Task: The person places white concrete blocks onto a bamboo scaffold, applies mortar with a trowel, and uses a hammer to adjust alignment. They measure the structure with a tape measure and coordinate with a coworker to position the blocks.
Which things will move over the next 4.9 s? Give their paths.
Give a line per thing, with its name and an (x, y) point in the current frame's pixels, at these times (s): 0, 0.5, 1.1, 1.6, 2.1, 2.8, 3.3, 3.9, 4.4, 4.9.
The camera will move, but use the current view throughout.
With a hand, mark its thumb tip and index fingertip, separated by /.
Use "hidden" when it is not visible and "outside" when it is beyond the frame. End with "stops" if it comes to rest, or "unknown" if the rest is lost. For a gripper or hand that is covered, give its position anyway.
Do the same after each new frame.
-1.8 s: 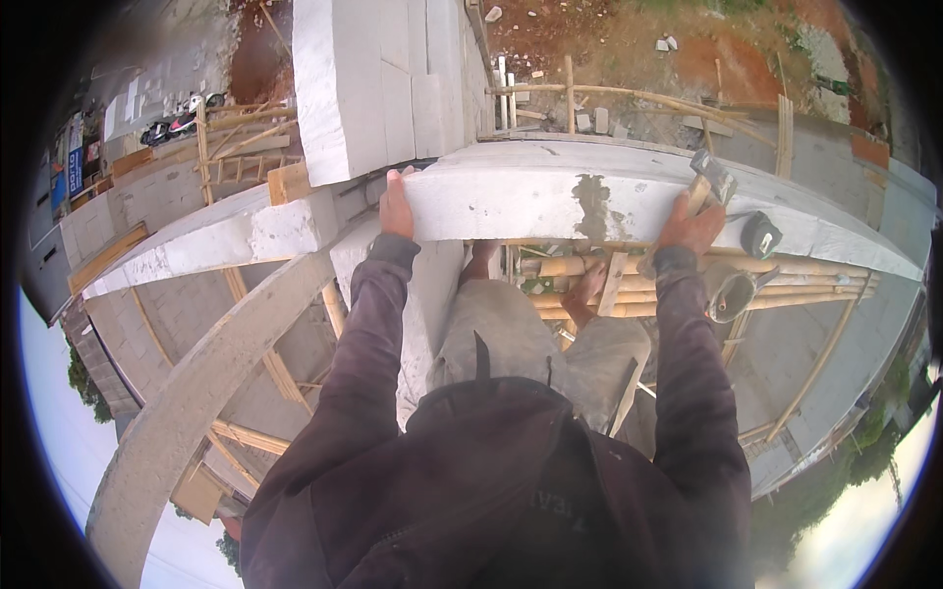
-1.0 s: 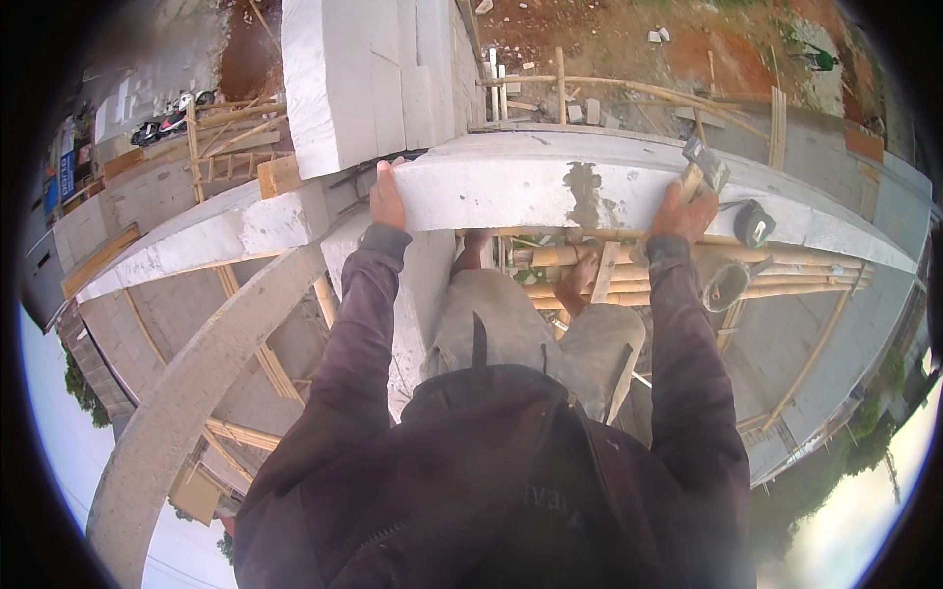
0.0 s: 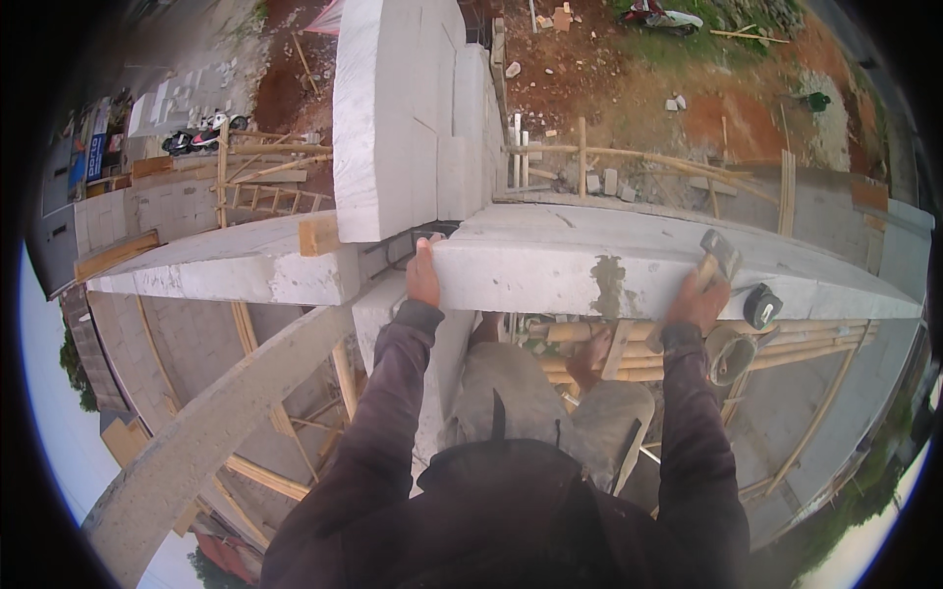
hammer with wooden handle: (713, 261) (716, 262) (718, 258) (641, 275) (616, 320) (607, 433) (601, 477) (619, 474) (601, 358) (571, 327)
left hand: (420, 239)/(438, 235) (424, 239)/(441, 236) (451, 266)/(447, 246) (465, 263)/(465, 242) (459, 260)/(456, 241) (436, 272)/(431, 263) (436, 270)/(427, 265) (440, 275)/(424, 244) (480, 284)/(491, 219) (481, 282)/(491, 218)
right hand: (691, 272)/(717, 279) (694, 273)/(715, 277) (695, 265)/(721, 267) (624, 303)/(650, 290) (604, 351)/(626, 330) (592, 477)/(602, 482) (587, 471)/(595, 477) (596, 475)/(607, 477) (607, 390)/(619, 368) (594, 333)/(595, 323)

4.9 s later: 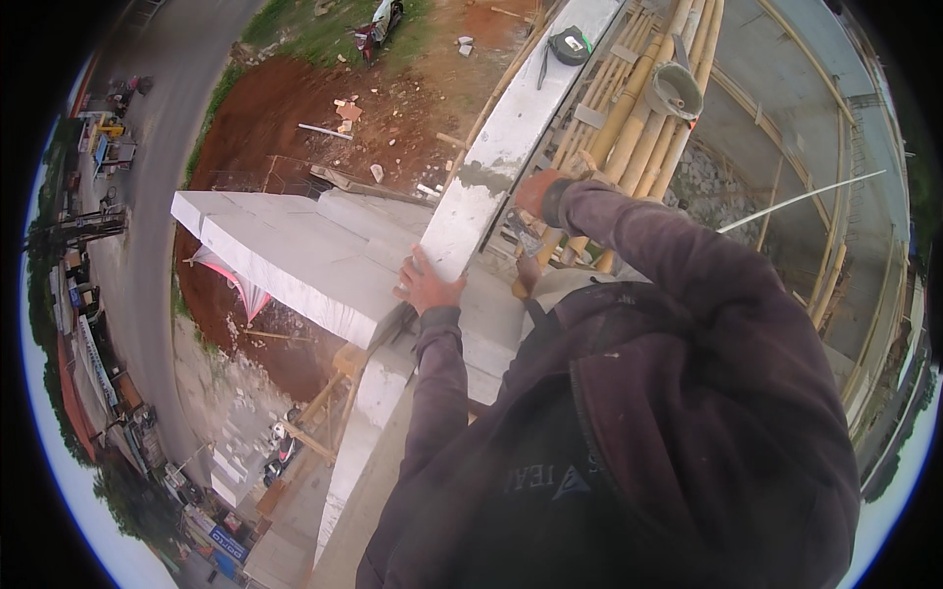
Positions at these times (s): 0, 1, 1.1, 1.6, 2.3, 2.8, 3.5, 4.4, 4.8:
hammer with wooden handle: (525, 224) (507, 264) (505, 260) (670, 166) (694, 203) (533, 198) (540, 175) (626, 115) outside
left hand: (462, 277)/(412, 245) (464, 281)/(417, 248) (464, 281)/(416, 248) (438, 298)/(404, 289) (470, 241)/(435, 214) (483, 147)/(473, 152) (478, 149)/(472, 157) (535, 126)/(493, 94) (517, 138)/(484, 112)
right hand: (537, 207)/(533, 202) (522, 247)/(515, 245) (523, 247)/(516, 244) (677, 189)/(683, 182) (690, 222)/(694, 222) (524, 198)/(516, 204) (517, 171)/(510, 177) (605, 117)/(607, 124) outside/(608, 3)

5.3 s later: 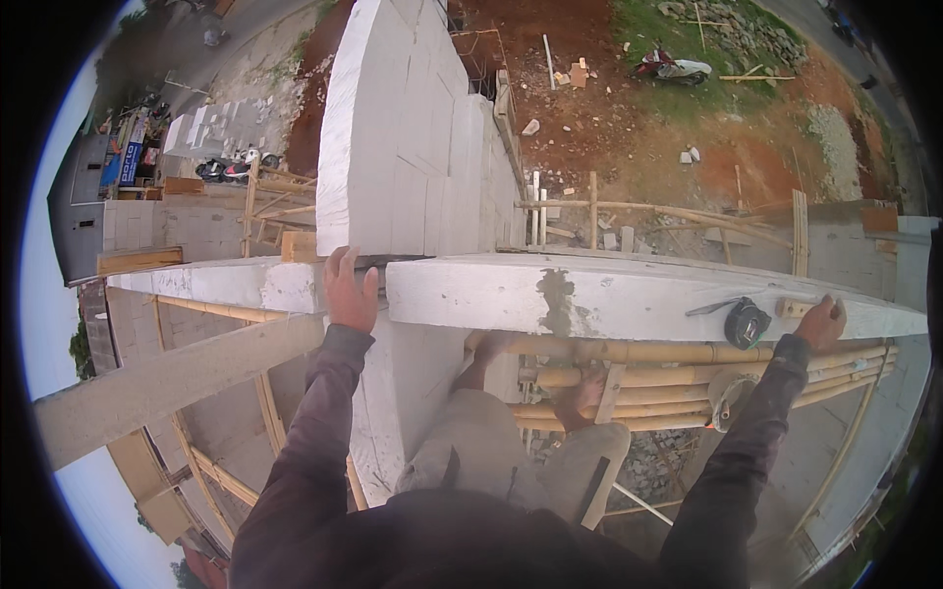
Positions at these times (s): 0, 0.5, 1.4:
left hand: (372, 276)/(357, 251) (386, 328)/(380, 318) (384, 329)/(380, 326)
right hand: (826, 298)/(833, 304) (691, 282)/(698, 277) (682, 289)/(688, 285)

